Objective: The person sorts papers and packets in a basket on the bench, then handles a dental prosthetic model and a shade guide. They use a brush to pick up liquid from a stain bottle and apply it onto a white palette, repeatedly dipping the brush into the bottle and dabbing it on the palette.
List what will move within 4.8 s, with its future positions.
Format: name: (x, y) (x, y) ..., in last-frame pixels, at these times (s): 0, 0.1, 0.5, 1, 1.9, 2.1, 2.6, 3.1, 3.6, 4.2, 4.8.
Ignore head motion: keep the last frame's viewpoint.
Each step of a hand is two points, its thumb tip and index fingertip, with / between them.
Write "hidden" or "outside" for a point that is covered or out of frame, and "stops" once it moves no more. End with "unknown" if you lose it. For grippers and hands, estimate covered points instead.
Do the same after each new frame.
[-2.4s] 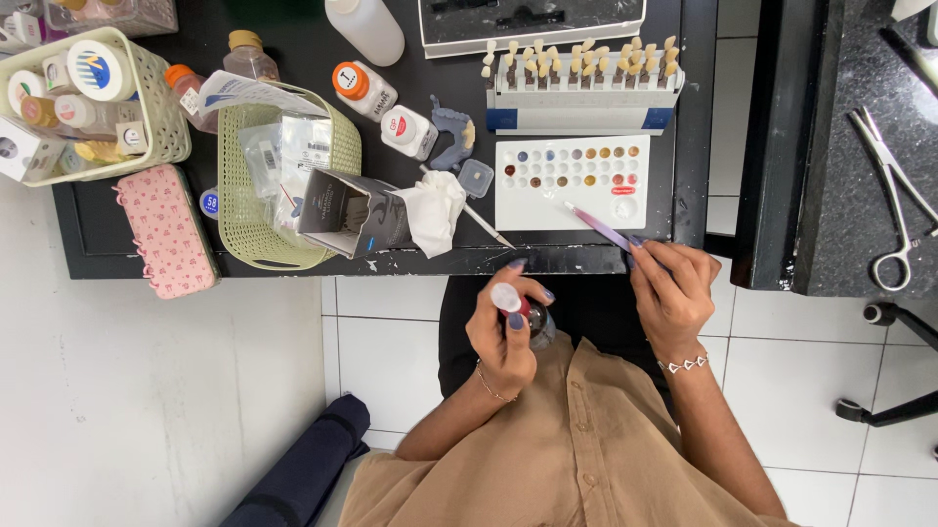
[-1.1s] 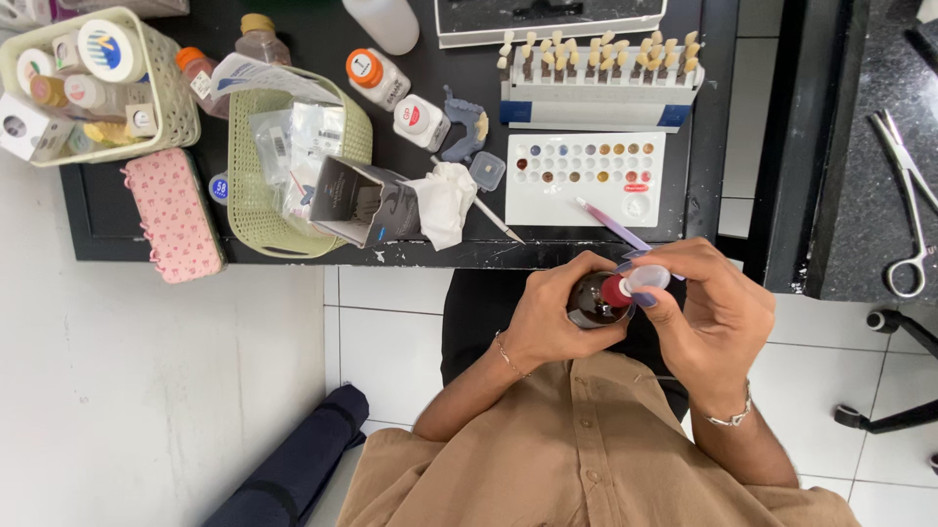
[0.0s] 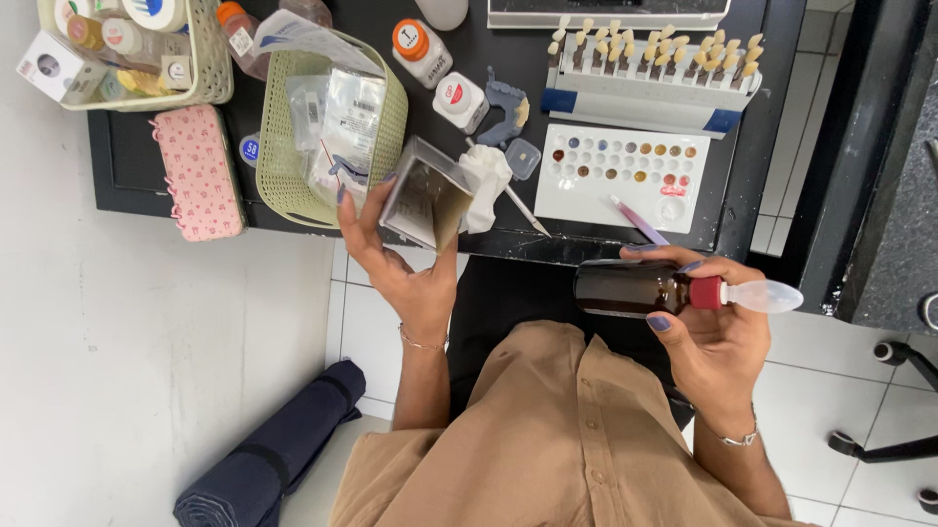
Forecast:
amber glass bottle: (630, 288) (632, 287) (631, 287) (623, 296) (637, 309) (638, 342) (616, 325) (631, 315) (606, 355) (598, 331) (603, 307)
dropper with red cap: (727, 294) (727, 293) (723, 280) (687, 273) (711, 299) (699, 304) (670, 315) (693, 301) (674, 377) (640, 325) (655, 298)
open dark gray cardboard box: (428, 196) (432, 197) (407, 185) (420, 198) stops
left hand: (457, 223)/(346, 195) (463, 225)/(352, 199) (435, 213)/(335, 192) (629, 321)/(627, 251) (659, 343)/(658, 296) (647, 378)/(656, 340) (632, 362)/(651, 316) (652, 352)/(651, 316) (617, 405)/(638, 374) (618, 367)/(634, 332) (620, 345)/(640, 306)
right hand: (649, 314)/(690, 269) (652, 313)/(691, 270) (652, 306)/(721, 247) (685, 284)/(664, 252) (765, 283)/(734, 296) (776, 299)/(750, 355) (703, 318)/(692, 283) (701, 297)/(718, 263) (618, 387)/(663, 392) (645, 354)/(639, 310) (649, 327)/(689, 267)

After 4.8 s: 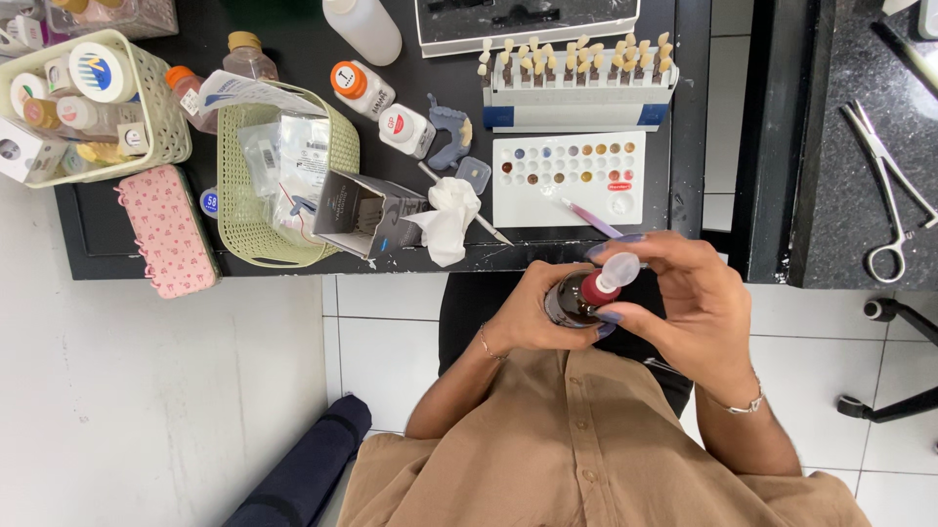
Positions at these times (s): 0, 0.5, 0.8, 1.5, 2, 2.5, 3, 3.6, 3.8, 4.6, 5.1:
amber glass bottle: (572, 300) (574, 292) (575, 288) (581, 285) (582, 283) (580, 277) (579, 276) (558, 261) (557, 261) (577, 271) (529, 266)
dropper with red cap: (607, 281) (605, 270) (616, 267) (671, 247) (656, 247) (670, 242) (720, 210) (709, 193) (705, 192) (706, 235) (544, 267)
left hand: (592, 334)/(606, 293) (593, 327)/(605, 287) (594, 323)/(603, 289) (598, 316)/(600, 289) (603, 313)/(603, 285) (599, 307)/(600, 278) (598, 303)/(600, 271) (579, 284)/(577, 250) (580, 284)/(577, 251) (602, 291)/(597, 252) (567, 276)/(554, 248)
right hand: (607, 310)/(632, 247) (612, 301)/(615, 245) (620, 294)/(633, 227) (682, 258)/(711, 222) (657, 257)/(675, 233) (676, 250)/(699, 227) (728, 215)/(766, 190) (708, 195)/(730, 181) (700, 197)/(725, 183) (705, 246)/(745, 237) (630, 248)/(649, 225)

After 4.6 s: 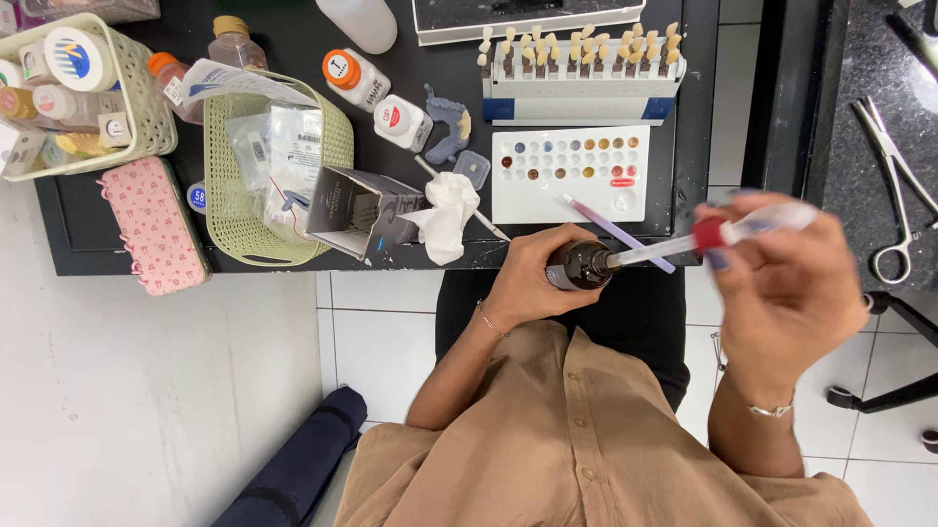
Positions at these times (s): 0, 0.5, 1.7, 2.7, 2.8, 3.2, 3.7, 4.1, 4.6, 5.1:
amber glass bottle: (576, 266) (527, 261) stops
dropper with red cap: (709, 234) (543, 263) stops
purple-handled brush: (619, 234) (619, 234) (660, 225) (668, 220) (662, 224) (663, 220) (657, 229) (660, 225) (659, 230) (660, 234)
left hand: (601, 287)/(596, 248) (565, 272)/(553, 243) stops
right hand: (708, 245)/(750, 237) (630, 244)/(651, 222) (693, 255)/(683, 232) (699, 245)/(690, 225) (695, 252)/(687, 231) (693, 250)/(682, 229) (690, 260)/(678, 236) stops

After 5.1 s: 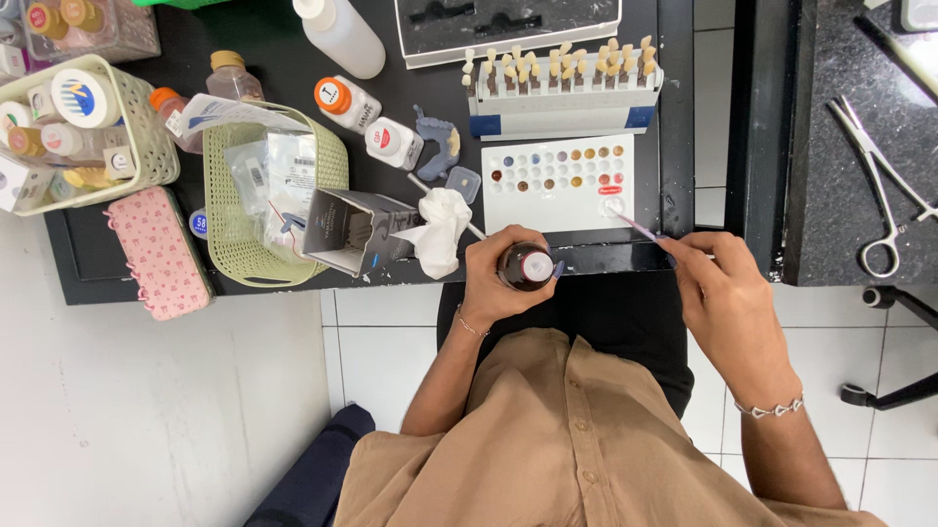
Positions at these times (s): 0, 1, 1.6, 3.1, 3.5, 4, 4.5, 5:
amber glass bottle: (520, 266) (520, 269) (522, 269) (530, 269) (539, 268) stops
dropper with red cap: (536, 266) (536, 271) (539, 269) (557, 271) (584, 265) (658, 239) (705, 189) (690, 182)
right hand: (678, 262)/(668, 240) (659, 267)/(655, 243) (659, 265)/(657, 246) (592, 309)/(608, 220) (591, 272)/(599, 252) (693, 234)/(723, 202) (728, 176)/(763, 165) (707, 167)/(735, 155)

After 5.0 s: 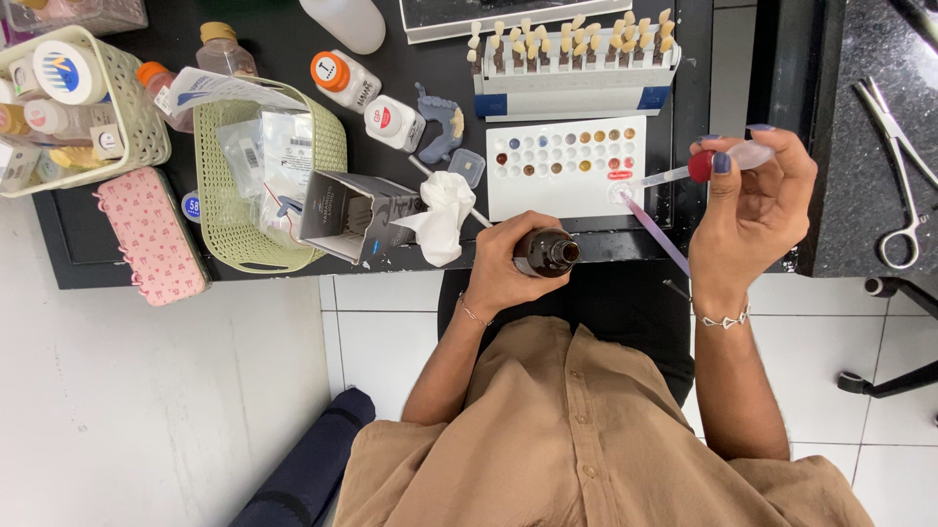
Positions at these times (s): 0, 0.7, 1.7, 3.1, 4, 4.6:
dropper with red cap: (703, 167) (720, 167) (572, 255) stops
purple-handled brush: (658, 236) (658, 236) hidden (643, 230) (651, 214) (652, 215)
right hand: (722, 151)/(752, 138) (749, 151)/(782, 141) (608, 265)/(635, 220) (662, 266)/(653, 231) (669, 244)/(661, 215) (672, 250)/(662, 218)

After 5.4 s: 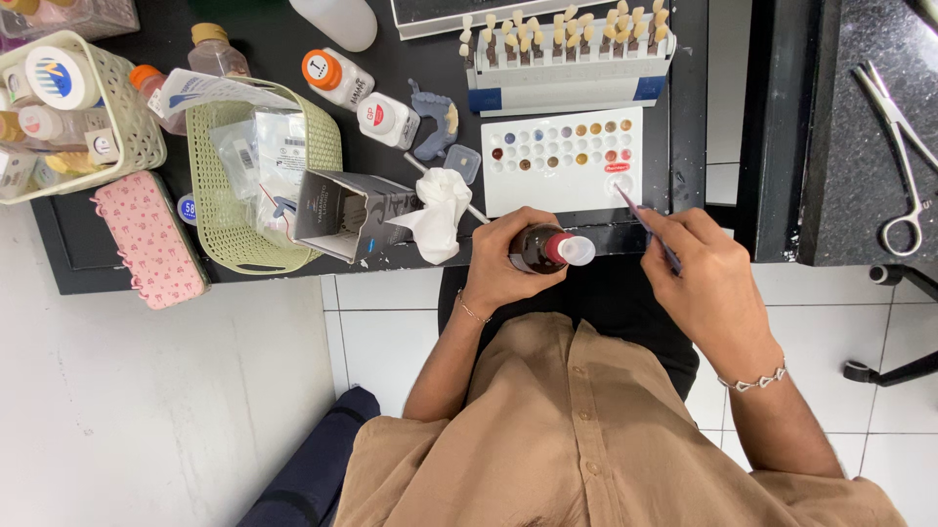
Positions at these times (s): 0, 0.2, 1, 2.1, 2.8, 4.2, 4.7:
dropper with red cap: (569, 249) (568, 250) (568, 250) (568, 250) (571, 249) (584, 253) (614, 254)
purple-handled brush: (642, 220) (642, 214) (641, 215) (642, 216) (645, 204) (635, 197) (635, 197)
right hand: (651, 244)/(643, 210) (656, 241)/(646, 211) (660, 244)/(646, 214) (662, 241)/(646, 214) (667, 233)/(654, 208) (590, 295)/(616, 226) (606, 269)/(627, 223)

